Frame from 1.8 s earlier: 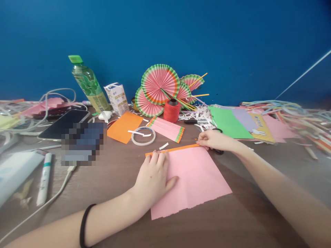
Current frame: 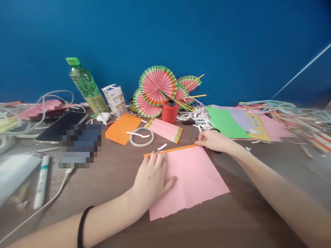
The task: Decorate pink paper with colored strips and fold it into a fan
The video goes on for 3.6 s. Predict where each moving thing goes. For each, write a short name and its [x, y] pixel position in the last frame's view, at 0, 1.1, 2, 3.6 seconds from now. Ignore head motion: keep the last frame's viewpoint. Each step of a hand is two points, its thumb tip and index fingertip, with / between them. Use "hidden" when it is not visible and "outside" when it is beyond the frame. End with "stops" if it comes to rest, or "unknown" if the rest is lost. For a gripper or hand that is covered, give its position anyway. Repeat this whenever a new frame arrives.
large pink paper sheet: [186, 180] [186, 180] [185, 183] [180, 191]
left hand: [173, 175]/[165, 155] [174, 176]/[164, 156] [169, 174]/[165, 155] [141, 141]/[148, 138]
right hand: [196, 143]/[203, 146] [199, 141]/[209, 141] [194, 146]/[207, 144] [180, 149]/[181, 150]

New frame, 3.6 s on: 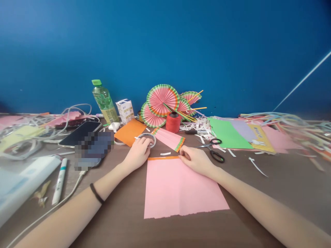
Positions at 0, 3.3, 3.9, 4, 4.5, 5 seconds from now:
green paper sheet: [229, 134] [226, 116] [181, 127] [180, 130] [188, 130] [203, 119]
right hand: [183, 156]/[183, 157] [232, 120]/[233, 118] [188, 140]/[179, 131] [185, 143]/[176, 134] [192, 134]/[188, 126] [204, 125]/[201, 116]

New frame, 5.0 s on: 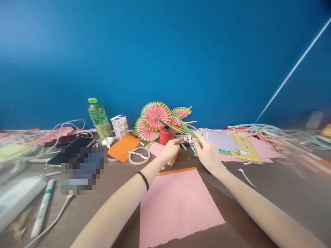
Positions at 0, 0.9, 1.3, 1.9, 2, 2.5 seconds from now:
green paper sheet: [193, 136] [165, 162] [161, 163] [154, 154] stops
black-handled scissors: [204, 159] [204, 161] [206, 154] [194, 147] [194, 147] [199, 146]
left hand: [182, 147]/[188, 140] [156, 160]/[153, 151] [152, 156]/[152, 148] [145, 149]/[146, 141] [145, 149]/[146, 142] [144, 150]/[145, 144]
right hand: [195, 140]/[192, 132] [208, 157]/[203, 154] [207, 150]/[201, 149] [199, 148]/[195, 141] [198, 151]/[194, 140] [198, 146]/[195, 141]

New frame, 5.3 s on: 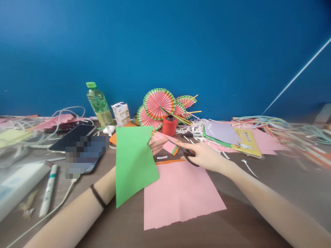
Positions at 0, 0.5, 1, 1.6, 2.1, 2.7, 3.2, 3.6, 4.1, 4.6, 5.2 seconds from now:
black-handled scissors: [180, 148] [181, 148] [185, 141] [184, 145] [182, 147] [181, 146] stops
right hand: [186, 156]/[175, 143] [185, 157]/[176, 144] [188, 150]/[181, 139] [183, 154]/[185, 153] [179, 156]/[178, 153] stops

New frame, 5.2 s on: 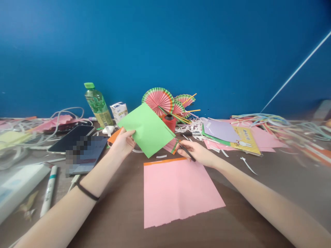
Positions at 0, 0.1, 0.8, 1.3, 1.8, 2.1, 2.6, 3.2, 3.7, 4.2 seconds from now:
green paper sheet: [147, 129] [147, 130] [147, 129] [147, 131] [147, 133] [148, 129] [148, 131] [153, 134] stops
left hand: [135, 132]/[132, 120] [135, 131]/[132, 120] [135, 132]/[131, 120] [136, 130]/[133, 121] [137, 131]/[132, 120] [138, 131]/[133, 121] [139, 131]/[131, 120] [146, 133]/[137, 121] stops

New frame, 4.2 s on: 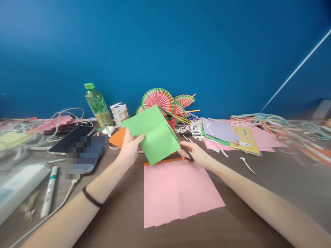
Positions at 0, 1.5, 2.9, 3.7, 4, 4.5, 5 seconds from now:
green paper sheet: [154, 134] [154, 135] [157, 139] [162, 145] stops
left hand: [146, 134]/[138, 123] [147, 135]/[139, 124] [151, 137]/[144, 128] [155, 141]/[149, 133] stops

